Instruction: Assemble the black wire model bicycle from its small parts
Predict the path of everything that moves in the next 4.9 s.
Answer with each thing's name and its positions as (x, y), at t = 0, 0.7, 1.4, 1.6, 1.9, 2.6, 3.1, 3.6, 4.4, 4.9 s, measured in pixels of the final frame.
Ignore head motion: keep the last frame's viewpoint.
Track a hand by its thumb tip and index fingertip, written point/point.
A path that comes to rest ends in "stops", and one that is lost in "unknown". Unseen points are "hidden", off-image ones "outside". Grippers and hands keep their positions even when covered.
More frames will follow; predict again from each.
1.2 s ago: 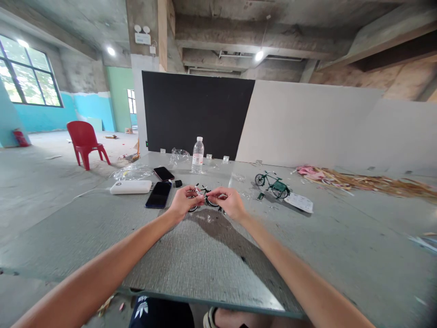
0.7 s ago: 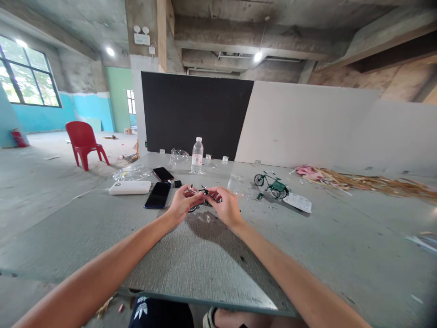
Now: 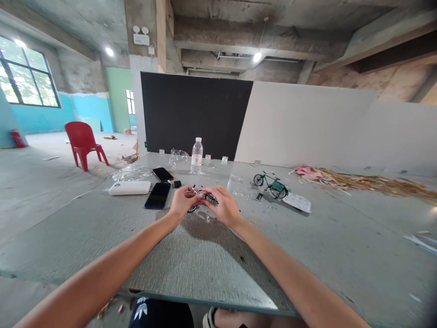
small silver handlebar: (201, 192) (205, 189) (205, 190) (203, 191) (213, 191) (218, 181) (214, 183) (216, 181) (214, 185) (212, 185)
left hand: (205, 194)/(198, 193) (201, 189)/(198, 190) (201, 190)/(200, 190) (203, 192)/(202, 193) (195, 188)/(190, 189) (202, 203)/(200, 193) (205, 205)/(203, 199) (205, 198)/(204, 199) stops
right hand: (204, 199)/(201, 190) (211, 190)/(208, 190) (211, 189)/(206, 191) (207, 193)/(203, 195) (213, 191)/(211, 193) (221, 185)/(218, 182) (215, 189)/(214, 185) (224, 183)/(216, 181) (219, 189)/(211, 185) (218, 190)/(211, 185)

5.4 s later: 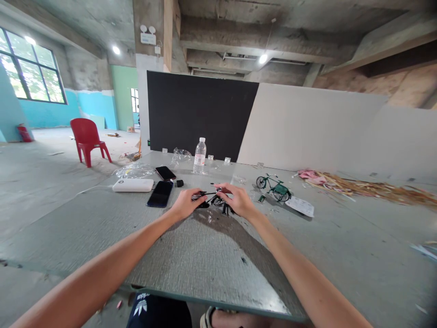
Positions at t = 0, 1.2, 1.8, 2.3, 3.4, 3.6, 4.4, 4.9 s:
small silver handlebar: (215, 186) (216, 185) (216, 186) (215, 187) (212, 180) (211, 177) (213, 182) (223, 193)
left hand: (207, 196)/(205, 200) (208, 196)/(204, 201) (206, 192)/(204, 197) (207, 193)/(205, 198) (202, 189)/(201, 191) (202, 190)/(202, 190) (204, 194)/(205, 193) (209, 202)/(211, 198)
right hand: (219, 193)/(214, 188) (218, 195)/(213, 188) (216, 195)/(215, 187) (218, 195)/(215, 187) (219, 192)/(217, 180) (216, 193)/(216, 182) (217, 192)/(211, 188) (223, 182)/(218, 190)

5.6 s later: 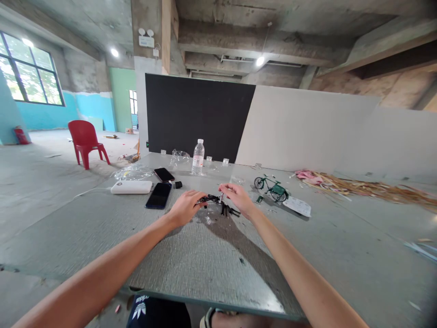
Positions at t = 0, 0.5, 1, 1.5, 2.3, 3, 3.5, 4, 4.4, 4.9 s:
black wire model bicycle: (210, 200) (205, 197) (206, 198) (206, 198) (203, 193) (203, 193) (201, 191) (208, 187) (211, 193) (208, 196)
small silver handlebar: (221, 195) (211, 184) (212, 184) (212, 184) (203, 178) (203, 178) (201, 174) (203, 172) (203, 178) (202, 182)
left hand: (208, 203)/(209, 199) (202, 194)/(202, 194) (202, 195)/(202, 196) (203, 195)/(203, 196) (195, 186)/(196, 190) (195, 186)/(196, 190) (196, 186)/(197, 188) (205, 194)/(212, 189) (197, 191)/(195, 182) (198, 196)/(196, 191)
right hand: (220, 186)/(218, 191) (215, 194)/(219, 184) (215, 192)/(211, 188) (215, 191)/(211, 188) (223, 187)/(219, 184) (223, 186)/(219, 182) (210, 195)/(209, 185) (208, 194)/(209, 188) (221, 191)/(219, 186) (216, 198)/(216, 189)

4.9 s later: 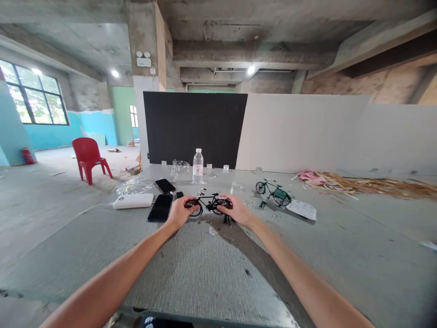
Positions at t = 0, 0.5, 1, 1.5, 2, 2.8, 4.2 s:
black wire model bicycle: (208, 205) (205, 206) (205, 206) (203, 206) (204, 207) (201, 205) (207, 229)
small silver handlebar: (202, 191) (200, 193) (200, 192) (197, 191) (197, 193) (196, 192) (191, 237)
small black curved mudguard: (237, 221) (237, 221) (237, 221) (237, 221) (237, 221) (234, 218) (225, 196)
left hand: (199, 206)/(197, 200) (197, 206)/(195, 200) (197, 203)/(196, 200) (196, 202)/(193, 200) (197, 202)/(195, 203) (196, 202)/(194, 202) (206, 209)/(208, 208)
right hand: (217, 207)/(217, 197) (214, 209)/(214, 201) (214, 208)/(213, 200) (215, 208)/(214, 200) (222, 201)/(220, 199) (240, 225)/(243, 223) (222, 191)/(226, 198)

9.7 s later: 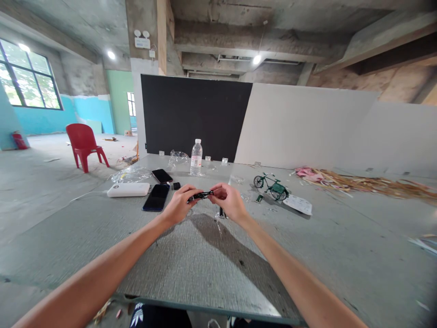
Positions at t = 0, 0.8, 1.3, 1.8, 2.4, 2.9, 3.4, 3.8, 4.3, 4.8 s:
left hand: (198, 198)/(204, 192) (195, 199)/(203, 189) (194, 200)/(202, 195) (193, 200)/(201, 194) (191, 199)/(199, 191) stops
right hand: (208, 195)/(211, 192) (210, 190)/(212, 191) (210, 189)/(212, 191) (211, 189)/(211, 191) (206, 203)/(198, 201) (204, 212)/(199, 213) (217, 202)/(208, 201) (203, 213)/(199, 215) (226, 199)/(222, 203) (240, 201)/(238, 198)

